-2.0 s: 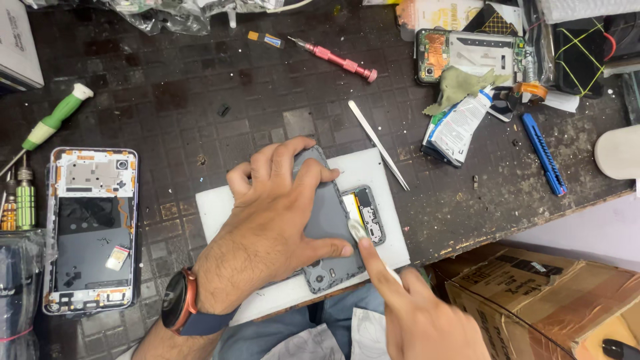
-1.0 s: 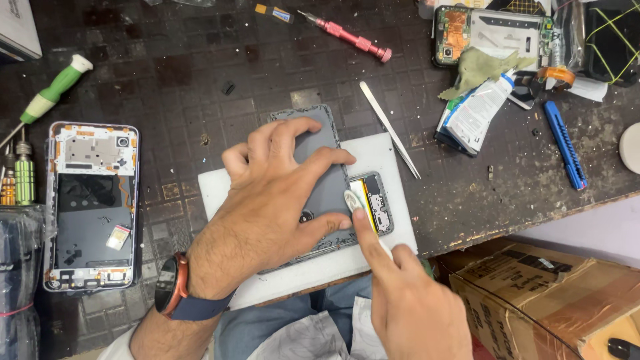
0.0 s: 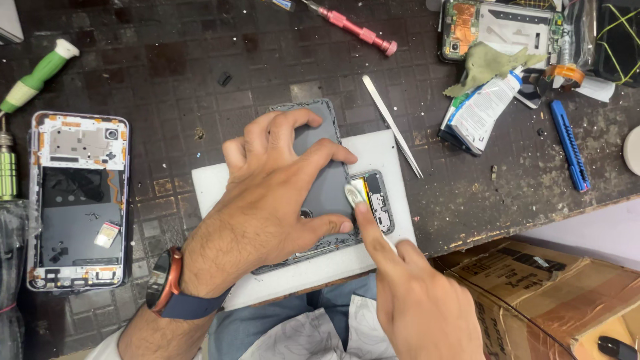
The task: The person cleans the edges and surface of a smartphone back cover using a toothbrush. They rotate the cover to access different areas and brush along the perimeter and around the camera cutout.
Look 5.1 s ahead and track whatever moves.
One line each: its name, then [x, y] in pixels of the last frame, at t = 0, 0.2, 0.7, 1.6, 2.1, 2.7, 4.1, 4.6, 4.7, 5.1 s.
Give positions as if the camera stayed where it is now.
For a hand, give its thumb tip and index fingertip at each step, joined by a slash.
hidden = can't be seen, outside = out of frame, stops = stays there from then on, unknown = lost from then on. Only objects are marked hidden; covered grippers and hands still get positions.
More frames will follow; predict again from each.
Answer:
gray smartphone back cover: [310, 177] [310, 183] [311, 183] [282, 184] [287, 227] [287, 241] [290, 234] [292, 238] [296, 236] [291, 241]
white and orange toothbrush: [387, 243] [391, 270] [394, 281] [431, 278] [397, 277] [393, 244] [399, 265] [391, 247] [396, 236] [382, 195]
left hand: [349, 235]/[351, 167] [349, 236]/[349, 171] [352, 235]/[353, 170] [356, 194]/[307, 154] [345, 195]/[303, 184] [343, 209]/[328, 196] [341, 213]/[332, 202] [342, 214]/[330, 205] [346, 215]/[329, 201] [346, 224]/[327, 194]
right hand: [388, 277]/[369, 217] [393, 299]/[369, 239] [396, 304]/[373, 249] [421, 291]/[417, 231] [394, 302]/[378, 241] [401, 278]/[373, 224] [398, 287]/[369, 224] [393, 274]/[369, 219] [392, 263]/[378, 205] [363, 218]/[369, 206]

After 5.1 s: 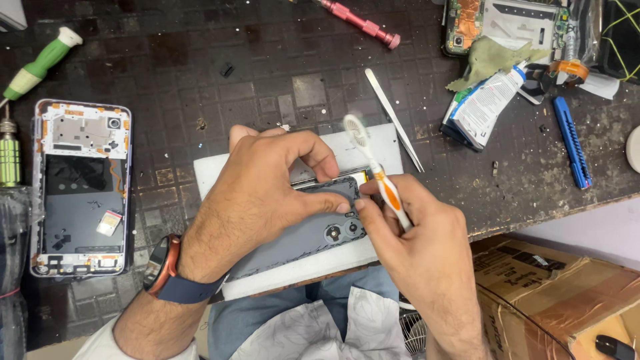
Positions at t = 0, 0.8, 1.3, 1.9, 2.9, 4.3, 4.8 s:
gray smartphone back cover: [292, 227] [289, 230] [292, 230] [291, 226] [332, 200] [328, 239] [326, 238]
white and orange toothbrush: [385, 184] [367, 178] [381, 176] [407, 163] [437, 174] [392, 261] [388, 275]
left hand: [348, 212]/[329, 180] [347, 214]/[325, 183] [348, 216]/[324, 188] [346, 213]/[318, 184] [302, 154]/[301, 120] [329, 192]/[312, 171] [331, 188]/[313, 175]
right hand: [365, 206]/[371, 194] [358, 199]/[373, 201] [374, 196]/[383, 197] [399, 182]/[388, 197] [403, 188]/[402, 180] [396, 290]/[370, 225] [390, 291]/[361, 222]

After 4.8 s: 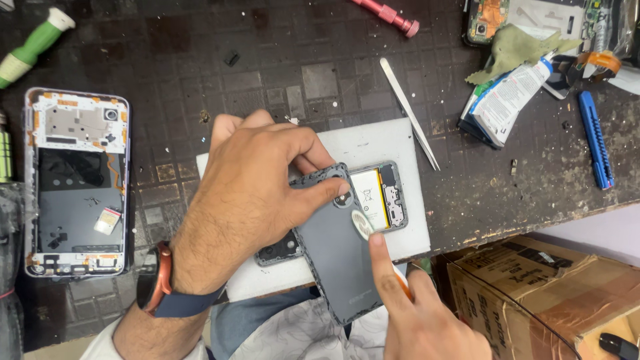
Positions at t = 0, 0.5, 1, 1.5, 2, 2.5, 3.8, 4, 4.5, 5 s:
gray smartphone back cover: [337, 243] [341, 243] [340, 237] [337, 231] [318, 181] [330, 166] [328, 170] [319, 169] [327, 167] [286, 229]
white and orange toothbrush: [398, 279] [402, 267] [419, 314] [421, 320] [426, 286] [413, 278] [409, 255] [423, 285] [426, 282] [428, 281]
left hand: [344, 191]/[324, 176] [345, 193]/[326, 178] [346, 192]/[327, 175] [343, 183]/[329, 160] [321, 121]/[313, 94] [351, 172]/[316, 79] [354, 181]/[314, 88] [346, 177]/[300, 93] [334, 151]/[256, 122] [261, 212]/[214, 205]
right hand: [399, 295]/[371, 224] [407, 304]/[382, 232] [428, 318]/[398, 276] [427, 329]/[400, 276] [416, 314]/[416, 257] [409, 308]/[397, 238] [411, 288]/[389, 218] [429, 310]/[403, 250] [429, 308]/[400, 246] [426, 304]/[396, 235]

